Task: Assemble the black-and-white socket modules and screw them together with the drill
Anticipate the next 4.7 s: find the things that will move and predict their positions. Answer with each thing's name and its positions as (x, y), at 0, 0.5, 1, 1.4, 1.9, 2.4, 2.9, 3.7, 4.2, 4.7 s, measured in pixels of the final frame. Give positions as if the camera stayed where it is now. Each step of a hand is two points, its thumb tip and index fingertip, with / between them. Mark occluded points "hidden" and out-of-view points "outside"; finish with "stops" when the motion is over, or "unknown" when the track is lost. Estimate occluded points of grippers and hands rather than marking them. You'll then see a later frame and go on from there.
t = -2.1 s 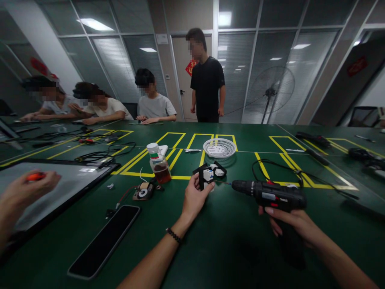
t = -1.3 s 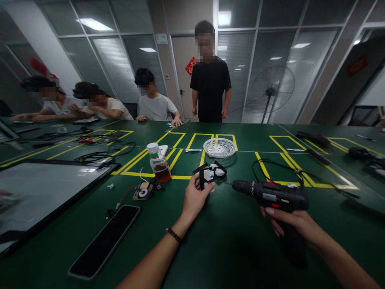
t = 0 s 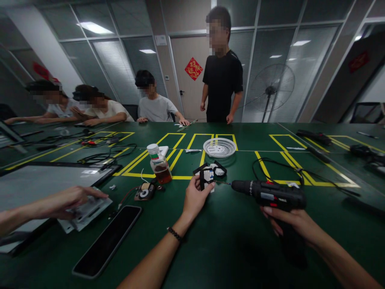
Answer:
right hand: (268, 209)/(267, 217) (268, 209)/(267, 217) (267, 207)/(262, 213) (267, 211)/(262, 215) (265, 212)/(261, 216) (265, 214)/(261, 216) (265, 214)/(261, 218) (265, 206)/(258, 215) (264, 207)/(259, 219) (264, 206)/(259, 219)

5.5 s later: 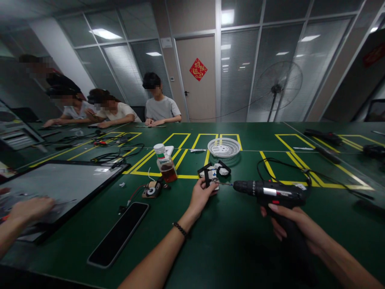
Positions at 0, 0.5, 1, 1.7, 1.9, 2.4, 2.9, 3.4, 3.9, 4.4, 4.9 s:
black cordless drill: (280, 199) (295, 196) (295, 193) (295, 189) stops
black-and-white socket module: (211, 177) (214, 179) (222, 187) (225, 189) (225, 189) (225, 191) (225, 191) (222, 188) (222, 184) (222, 187) (229, 191)
left hand: (217, 183)/(213, 178) (221, 188)/(215, 177) (215, 195)/(222, 177) (227, 199)/(223, 178) (228, 200)/(225, 180) (229, 203)/(223, 183) (228, 203)/(223, 183) (227, 195)/(220, 180) (223, 187)/(224, 186) (223, 186)/(226, 188) (229, 190)/(233, 194)
right hand: (273, 205)/(264, 214) (292, 196)/(285, 197) unknown

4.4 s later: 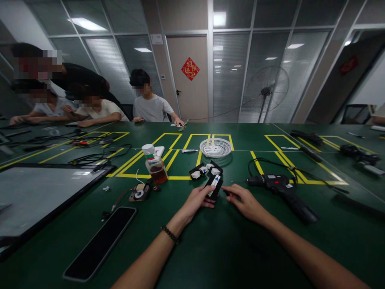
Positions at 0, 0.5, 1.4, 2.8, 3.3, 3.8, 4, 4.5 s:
black-and-white socket module: (214, 187) (221, 191) stops
left hand: (214, 187)/(217, 188) (220, 190)/(224, 193) (223, 193)/(222, 193) (223, 192)/(221, 194) (222, 191)/(224, 193) (221, 190)/(226, 193) (221, 191)/(226, 193) (220, 190)/(223, 188)

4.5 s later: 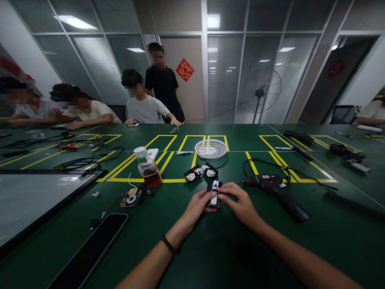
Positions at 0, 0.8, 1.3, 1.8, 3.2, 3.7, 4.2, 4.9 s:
right hand: (222, 197)/(218, 191) (224, 194)/(223, 194) (224, 194)/(225, 194) (224, 195)/(225, 189) (226, 192)/(221, 185) stops

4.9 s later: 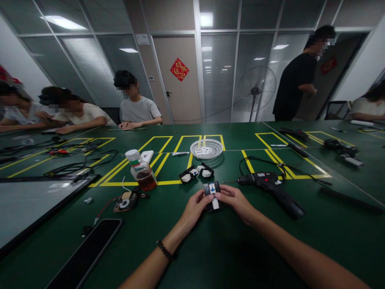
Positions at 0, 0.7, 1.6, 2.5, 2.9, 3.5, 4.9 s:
black-and-white socket module: (212, 195) (212, 196) (216, 193) (228, 165) (225, 166) stops
left hand: (212, 195)/(215, 189) (213, 194)/(216, 189) (218, 202)/(217, 189) (216, 201)/(209, 183) (217, 205)/(215, 186) (218, 206)/(215, 187) (208, 192)/(209, 193)
right hand: (219, 196)/(214, 186) (218, 196)/(214, 185) (221, 192)/(218, 180) (227, 165)/(227, 158) (225, 169)/(226, 161) (222, 166)/(225, 154) (206, 165)/(213, 171)

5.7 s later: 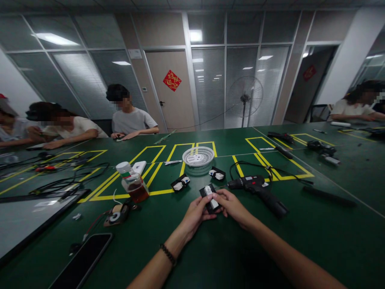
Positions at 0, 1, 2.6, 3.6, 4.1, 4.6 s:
black cordless drill: (259, 187) (259, 187) (259, 187) (259, 187) (258, 185) (272, 178)
black-and-white socket module: (210, 199) (210, 199) hidden (209, 202) (199, 197) (196, 197)

